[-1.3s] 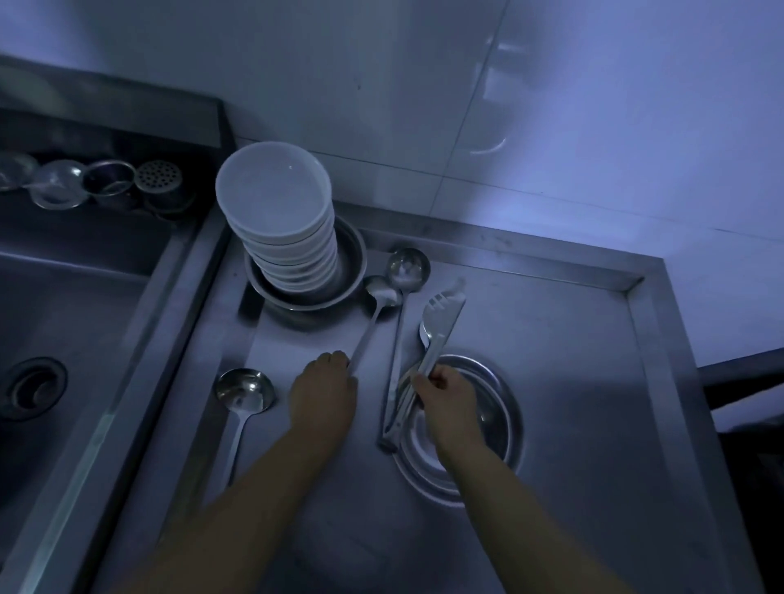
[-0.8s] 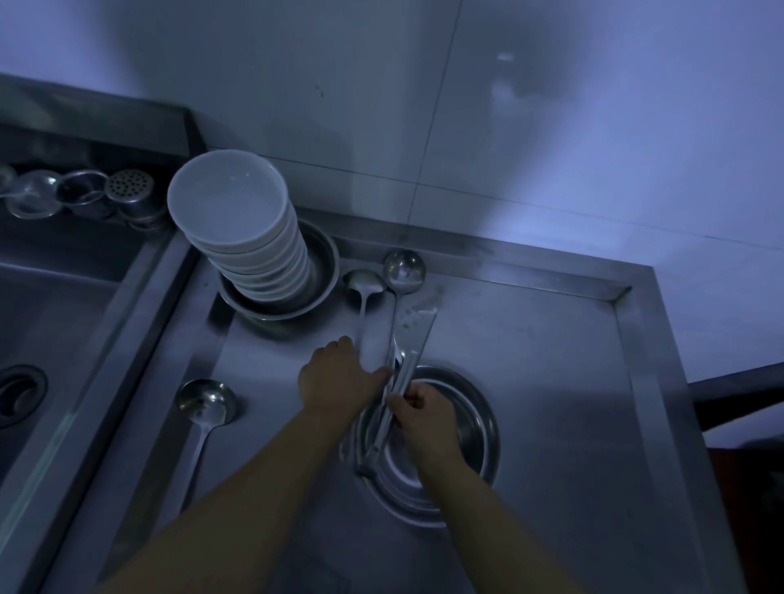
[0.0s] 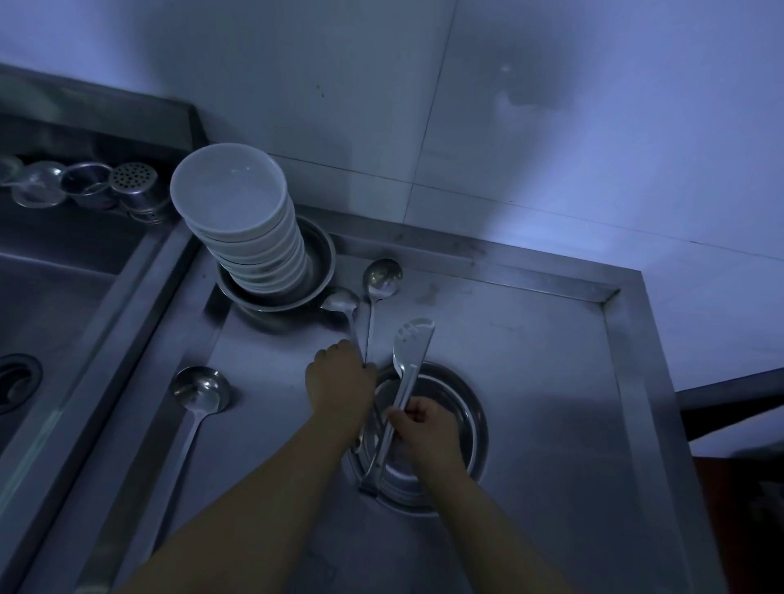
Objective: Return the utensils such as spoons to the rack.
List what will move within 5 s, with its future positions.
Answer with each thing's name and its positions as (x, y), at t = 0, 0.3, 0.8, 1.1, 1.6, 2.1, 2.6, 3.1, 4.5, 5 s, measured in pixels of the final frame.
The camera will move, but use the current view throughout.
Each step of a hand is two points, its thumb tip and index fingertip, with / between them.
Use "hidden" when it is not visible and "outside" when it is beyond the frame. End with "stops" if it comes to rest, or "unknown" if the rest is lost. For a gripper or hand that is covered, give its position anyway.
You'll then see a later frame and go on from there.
steel serving tongs: (399, 398) (420, 405) (401, 437) (328, 483) (266, 513) (249, 539) outside hidden hidden hidden
small steel ladle: (355, 343) (365, 349) (283, 400) (142, 481) (161, 486) (174, 494) outside hidden hidden hidden
long steel ladle: (369, 343) (371, 347) (291, 389) (171, 462) (186, 466) (200, 470) (94, 559) hidden hidden hidden
large steel ladle: (184, 453) (184, 453) (184, 453) (184, 453) (184, 453) (211, 451) (121, 531) outside hidden hidden
left hand: (368, 359)/(352, 365) (364, 363)/(359, 372) (285, 428)/(269, 426) (131, 514)/(133, 539) (141, 508)/(141, 501) (150, 517)/(152, 498) outside unknown
right hand: (390, 411)/(393, 420) (408, 416)/(411, 425) (389, 444)/(399, 459) (329, 483)/(341, 500) (278, 516)/(289, 534) (265, 544)/(271, 569) outside outside unknown

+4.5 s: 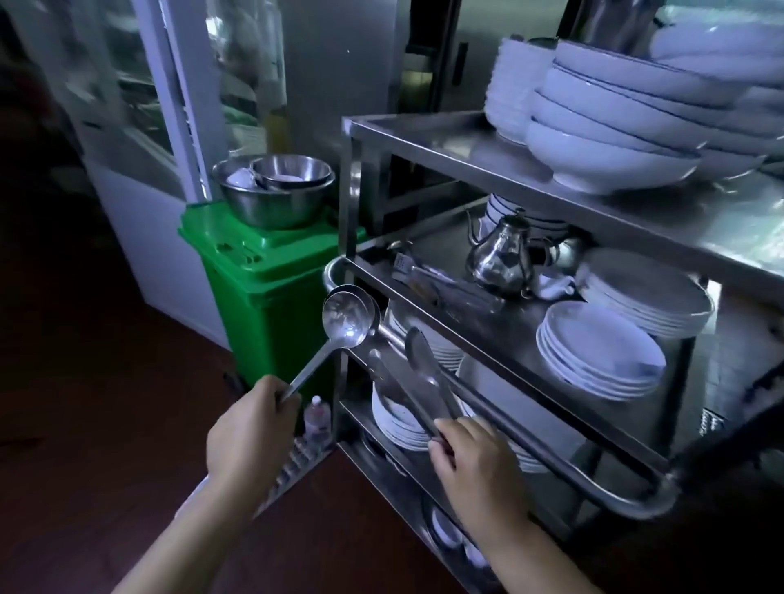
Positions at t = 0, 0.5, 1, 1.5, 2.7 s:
steel serving tongs: (426, 398) (409, 268) (406, 251) (400, 234) (400, 234)
small steel ladle: (306, 371) (302, 265) (317, 246) (349, 246) (400, 244)
long steel ladle: (306, 371) (302, 265) (317, 246) (349, 246) (400, 244)
large steel ladle: (306, 371) (309, 277) (330, 267) (362, 266) (408, 259)
left hand: (293, 390)/(289, 401) (292, 275)/(286, 281) (305, 253)/(296, 256) (331, 263)/(328, 263) (366, 237)/(364, 224)
right hand: (435, 453)/(434, 437) (423, 300)/(423, 287) (419, 282)/(419, 271) (407, 265)/(399, 258) (435, 283)/(433, 267)

